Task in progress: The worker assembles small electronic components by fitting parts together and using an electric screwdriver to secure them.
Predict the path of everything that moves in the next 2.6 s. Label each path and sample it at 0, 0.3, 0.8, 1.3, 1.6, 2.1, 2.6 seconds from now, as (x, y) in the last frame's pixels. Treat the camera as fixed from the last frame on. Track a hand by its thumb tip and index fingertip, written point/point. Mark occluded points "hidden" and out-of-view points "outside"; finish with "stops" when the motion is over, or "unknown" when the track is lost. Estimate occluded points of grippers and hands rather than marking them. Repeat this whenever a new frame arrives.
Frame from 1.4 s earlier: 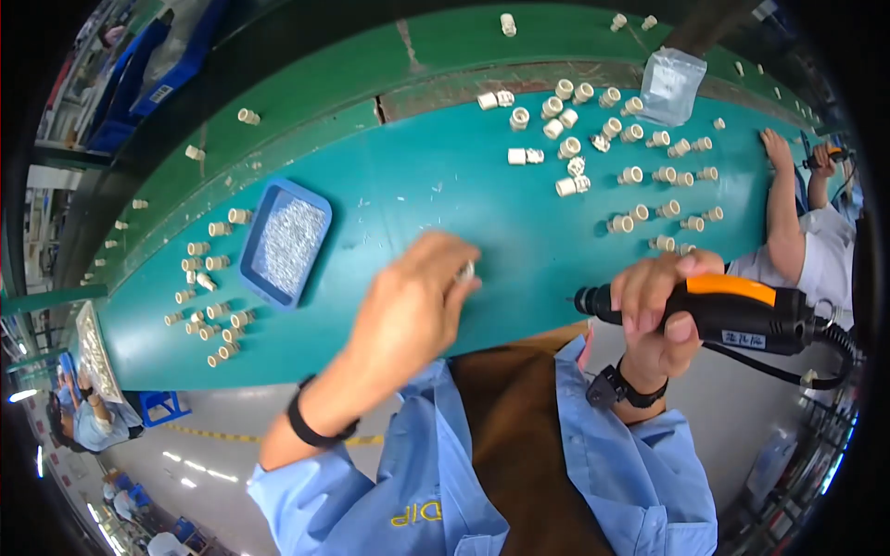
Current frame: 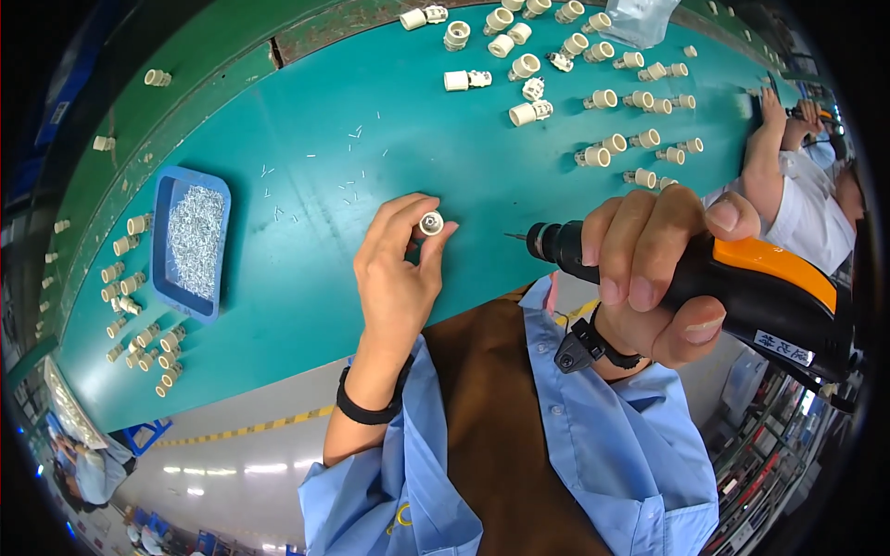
black and orange electric screwdriver: (709, 278) (713, 275) (616, 103) (548, 44) (555, 27) (706, 234) (741, 313)
small silver screw: hidden hidden hidden hidden (345, 109) (409, 236) (455, 254)
left hand: (446, 223)/(434, 205) (444, 223)/(433, 203) (445, 225)/(437, 207) (452, 231)/(438, 196) (450, 254)/(423, 206) (439, 223)/(427, 189) (443, 235)/(440, 224)
right hand: (714, 362)/(728, 210) (720, 351)/(733, 193) (526, 115)/outside (474, 37)/outside (489, 17)/outside (768, 311)/(787, 130) (777, 399)/(839, 279)

